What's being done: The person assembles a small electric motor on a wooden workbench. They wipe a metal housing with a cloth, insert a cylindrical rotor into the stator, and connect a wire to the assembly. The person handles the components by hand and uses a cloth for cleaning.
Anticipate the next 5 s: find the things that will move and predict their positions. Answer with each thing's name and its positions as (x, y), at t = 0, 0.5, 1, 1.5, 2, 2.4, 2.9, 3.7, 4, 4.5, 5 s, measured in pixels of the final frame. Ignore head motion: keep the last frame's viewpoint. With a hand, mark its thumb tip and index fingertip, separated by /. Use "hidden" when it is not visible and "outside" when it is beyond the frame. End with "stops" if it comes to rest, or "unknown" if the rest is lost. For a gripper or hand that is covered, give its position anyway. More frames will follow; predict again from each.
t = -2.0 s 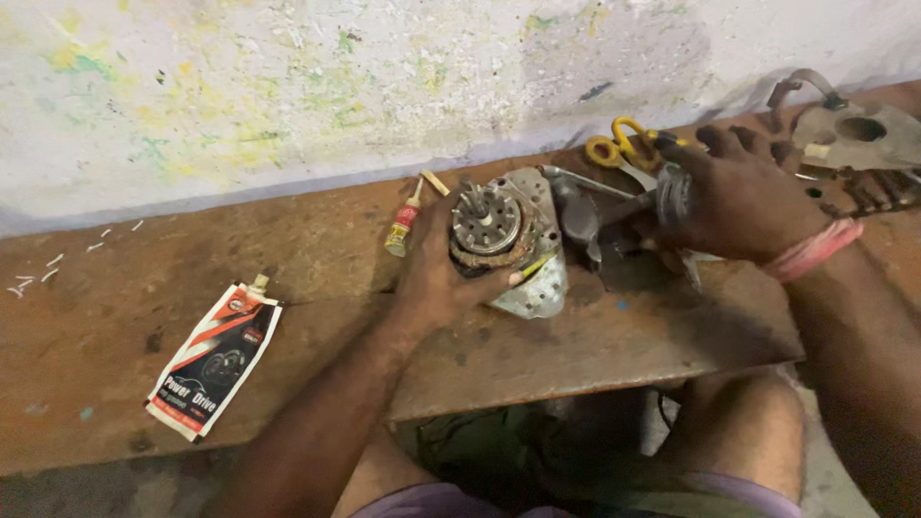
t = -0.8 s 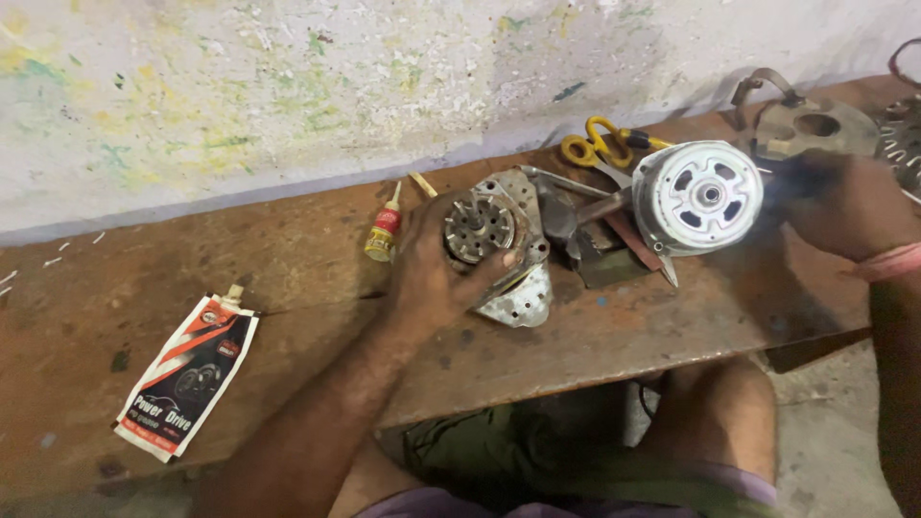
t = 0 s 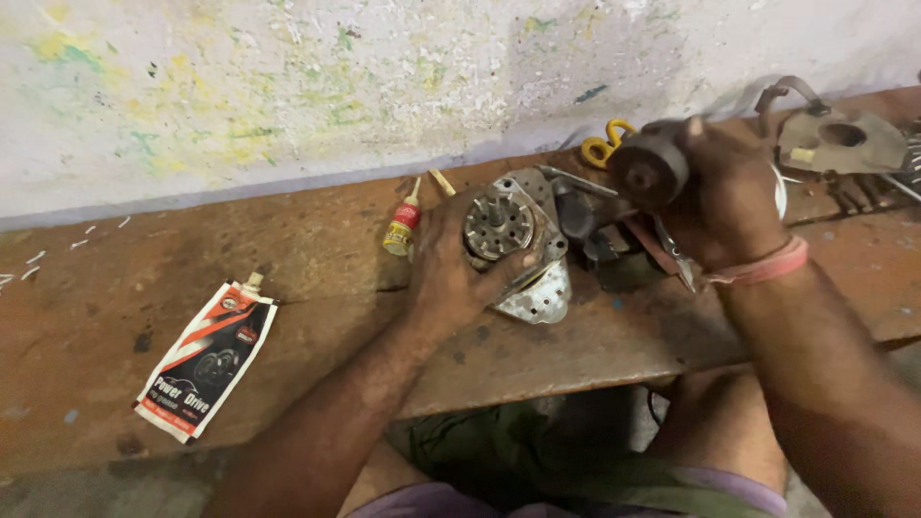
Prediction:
motor stator with metal mounting bracket: (518, 245) (523, 255) (522, 265) (524, 266) (523, 263) (523, 261) (522, 267) (526, 266) (527, 262) (530, 250) (527, 249)
dark flanged metal coupling: (651, 170) (541, 182) (480, 212) (485, 203) (491, 194) (497, 187) (481, 198) (474, 204) (483, 189) (542, 148) (537, 154)
left hand: (530, 261)/(480, 192) (535, 260)/(487, 193) (543, 258)/(489, 174) (542, 258)/(500, 182) (539, 259)/(485, 183) (538, 259)/(481, 181) (518, 244)/(483, 172) (519, 244)/(479, 179) (521, 245)/(489, 183) (534, 246)/(499, 187) (529, 247)/(497, 188)
right hand: (699, 115)/(647, 127) (537, 212)/(535, 151) (509, 226)/(443, 194) (528, 244)/(442, 185) (501, 201)/(450, 158) (522, 198)/(471, 150) (510, 214)/(441, 159) (507, 225)/(440, 176) (502, 200)/(451, 157) (558, 114)/(550, 105) (550, 118)/(530, 106)

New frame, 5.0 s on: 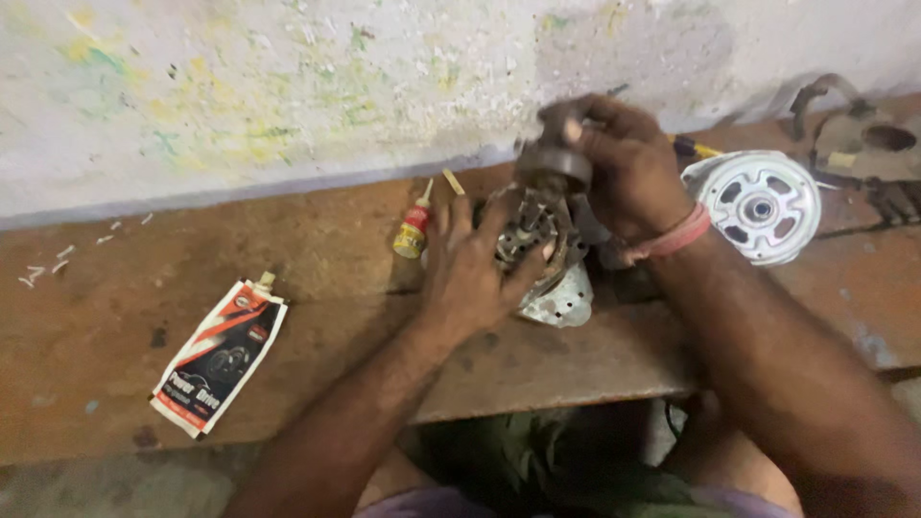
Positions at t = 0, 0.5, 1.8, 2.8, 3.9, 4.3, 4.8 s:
motor stator with metal mounting bracket: (544, 256) (537, 247) (549, 281) (547, 251) (534, 247) (530, 259) (525, 263)
dark flanged metal coupling: (555, 158) (595, 238) hidden (543, 160) (596, 163) (617, 165) (617, 165)
left hand: (546, 253)/(513, 192) (538, 252)/(512, 192) (544, 246)/(519, 192) (543, 251)/(502, 192) (554, 290)/(487, 182) (549, 289)/(481, 190) (551, 289)/(488, 190)
right hand: (570, 121)/(549, 108) (583, 278)/(633, 210) (537, 249)/(493, 219) (533, 124)/(519, 121) (561, 213)/(535, 166) (519, 214)/(508, 215) (503, 203)/(505, 202)

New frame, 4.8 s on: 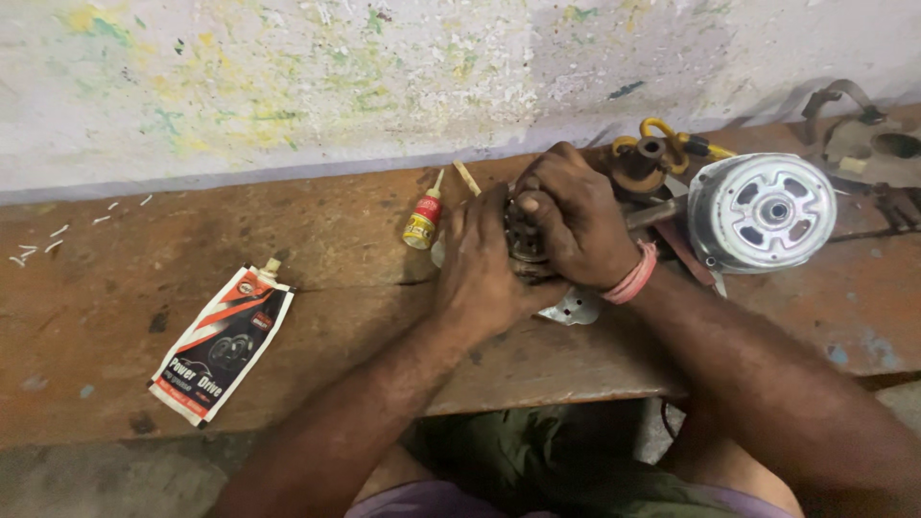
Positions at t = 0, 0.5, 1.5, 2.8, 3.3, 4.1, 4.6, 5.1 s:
left hand: (563, 287)/(504, 184) (558, 286)/(499, 183) (543, 255)/(509, 183) (557, 278)/(508, 180) (555, 287)/(497, 159) (557, 287)/(497, 159) (561, 294)/(505, 165) (559, 291)/(500, 169)
right hand: (524, 197)/(525, 196) (517, 214)/(523, 203) (517, 206)/(531, 197) (598, 150)/(631, 112) (540, 219)/(525, 193) (543, 209)/(529, 174) (535, 205)/(549, 198) (536, 210)/(555, 202)

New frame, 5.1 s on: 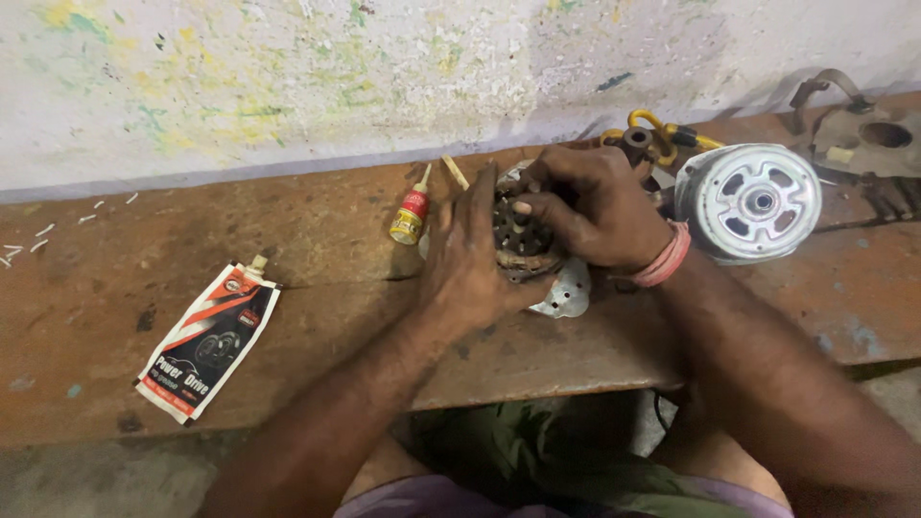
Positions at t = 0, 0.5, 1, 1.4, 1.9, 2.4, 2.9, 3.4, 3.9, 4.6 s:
left hand: (548, 285)/(486, 163) (556, 291)/(481, 164) (553, 291)/(478, 163) (553, 290)/(478, 167) (560, 290)/(483, 167) (541, 256)/(509, 189) (527, 251)/(506, 200) (523, 252)/(501, 202) (516, 243)/(511, 204) (501, 220)/(543, 189)
right hand: (522, 204)/(541, 195) (545, 144)/(521, 189) (530, 155)/(506, 182) (515, 152)/(528, 210) (522, 156)/(526, 203) (578, 164)/(546, 151) (544, 294)/(543, 180) (541, 297)/(544, 180) (540, 288)/(546, 183) (547, 288)/(547, 184)

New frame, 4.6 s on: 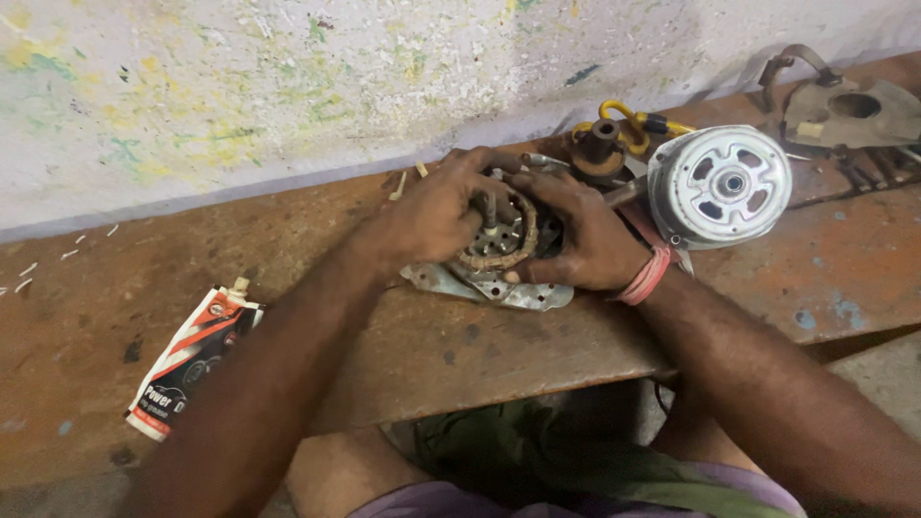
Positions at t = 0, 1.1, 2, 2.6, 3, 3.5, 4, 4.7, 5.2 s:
left hand: (471, 218)/(511, 184) (507, 243)/(467, 198) (468, 216)/(513, 177) (513, 240)/(463, 199) (507, 242)/(467, 198) (481, 244)/(499, 225) (477, 225)/(488, 191) (511, 245)/(474, 195) (485, 243)/(508, 199)

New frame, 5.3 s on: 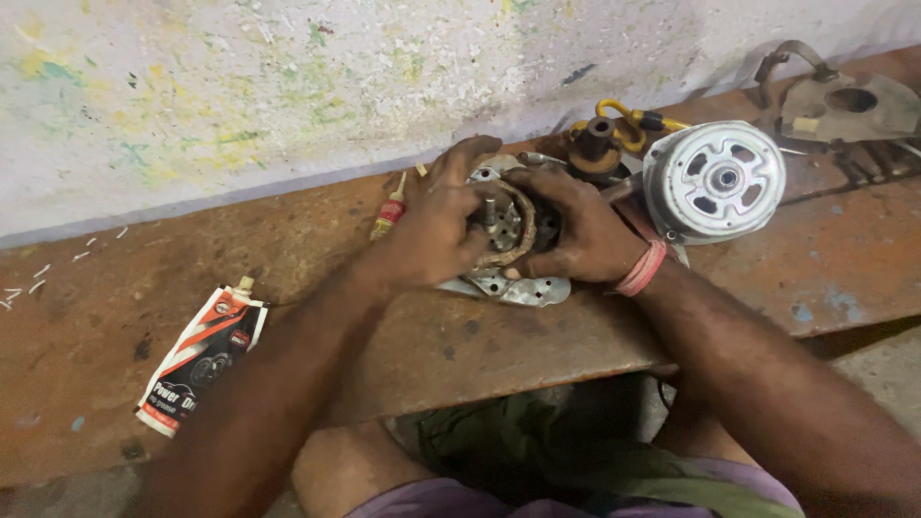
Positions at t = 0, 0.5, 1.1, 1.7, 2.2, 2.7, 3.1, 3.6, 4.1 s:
motor stator with metal mounting bracket: (501, 235) (496, 234) (485, 229) (469, 204) (453, 170) (462, 182) (478, 193) stops
cylindrical rotor with shaft: (497, 224) (494, 221) (482, 221) (480, 208) (472, 192) (473, 200) (490, 215) (496, 215) (489, 208)
left hand: (481, 235)/(510, 200) (473, 188)/(488, 147) (463, 214)/(462, 202) (470, 198)/(417, 170) (458, 190)/(399, 165) (439, 189)/(407, 175) (444, 151)/(441, 163) (450, 152)/(438, 153) (425, 142)/(432, 159)
right hand: (519, 277)/(509, 177) (524, 274)/(508, 178) (521, 299)/(508, 173) (522, 259)/(503, 159) (515, 199)/(489, 134) (499, 217)/(509, 231) (519, 237)/(524, 236) (509, 232)/(524, 228) (507, 217)/(511, 221)

